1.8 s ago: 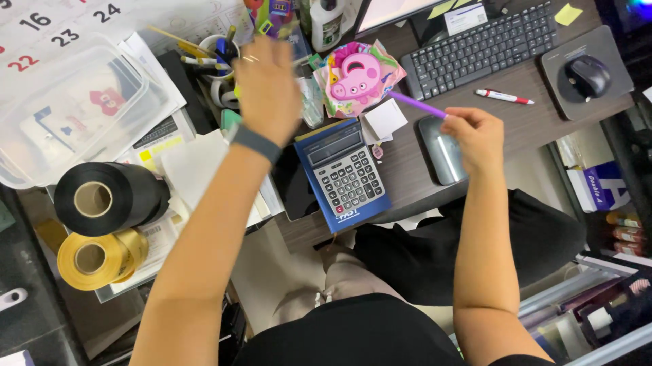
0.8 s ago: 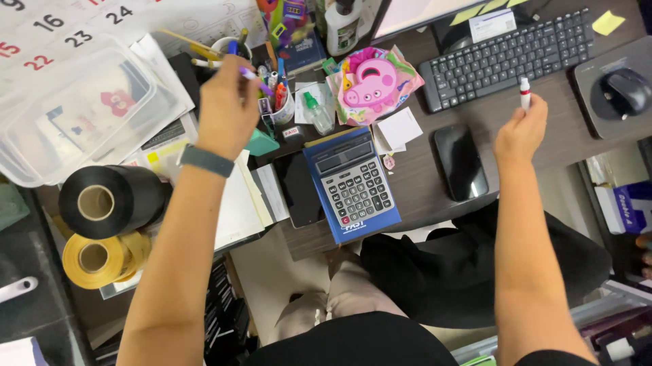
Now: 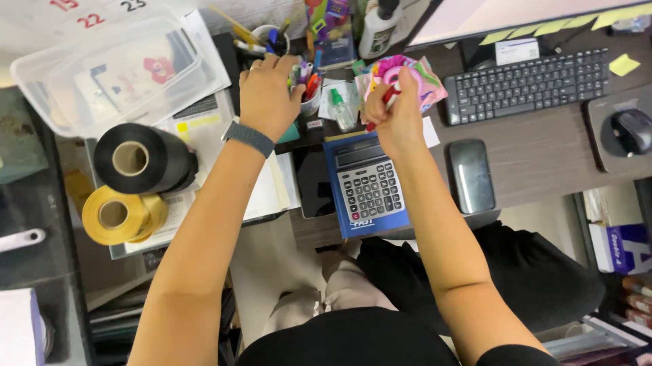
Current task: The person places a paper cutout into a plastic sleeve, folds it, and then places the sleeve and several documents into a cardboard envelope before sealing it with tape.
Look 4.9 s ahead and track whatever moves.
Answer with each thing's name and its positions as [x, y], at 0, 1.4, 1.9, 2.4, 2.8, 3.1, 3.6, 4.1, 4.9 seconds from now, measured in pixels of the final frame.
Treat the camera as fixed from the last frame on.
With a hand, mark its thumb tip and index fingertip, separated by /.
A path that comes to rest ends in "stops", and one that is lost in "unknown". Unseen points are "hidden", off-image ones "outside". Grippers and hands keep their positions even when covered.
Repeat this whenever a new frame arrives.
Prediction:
left hand: [300, 88]/[296, 62] outside outside outside outside outside outside outside outside

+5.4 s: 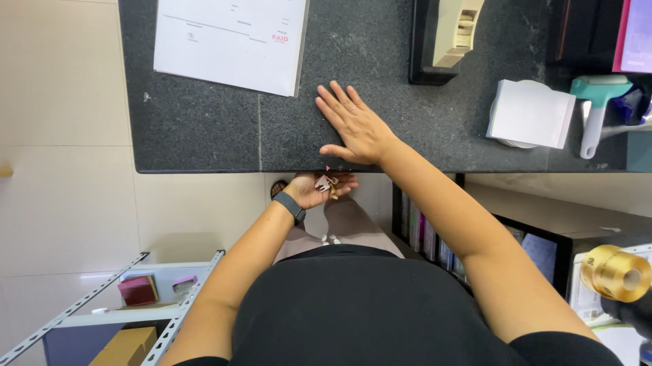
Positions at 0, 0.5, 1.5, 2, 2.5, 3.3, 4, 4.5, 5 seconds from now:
left hand: [328, 160]/[351, 172] [325, 163]/[347, 175] [355, 190]/[358, 200] [353, 196]/[343, 210] [140, 155]/[134, 188] outside outside outside outside
right hand: [319, 160]/[315, 103] [393, 149]/[414, 102] [316, 237]/[323, 206] [329, 232]/[333, 210] [139, 156]/[120, 139] outside outside outside outside

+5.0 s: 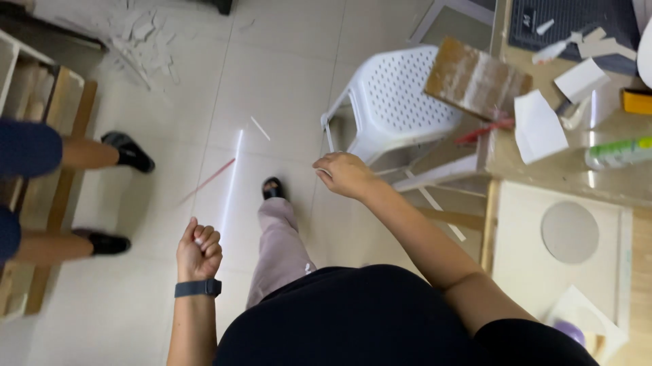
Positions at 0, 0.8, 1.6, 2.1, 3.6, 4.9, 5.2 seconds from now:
left hand: [198, 217]/[197, 236] outside outside outside outside outside outside
right hand: [321, 174]/[321, 172] outside outside outside outside outside outside

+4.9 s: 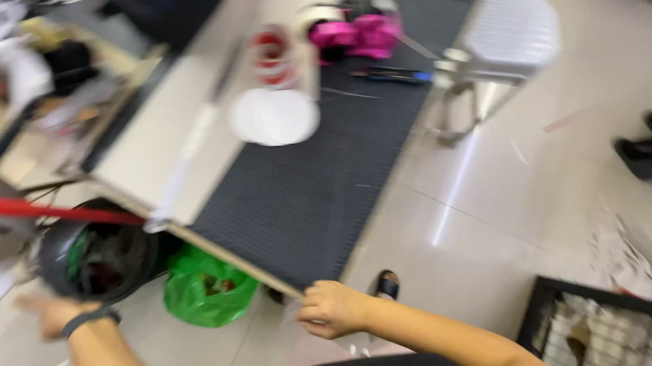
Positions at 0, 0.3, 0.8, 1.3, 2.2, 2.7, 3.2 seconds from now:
left hand: [62, 311]/[29, 291] [246, 245]/[248, 238] [452, 189]/[464, 183] [580, 78]/[572, 76] outside outside outside
right hand: [299, 321]/[303, 321] [512, 294]/[511, 294] outside outside outside outside outside

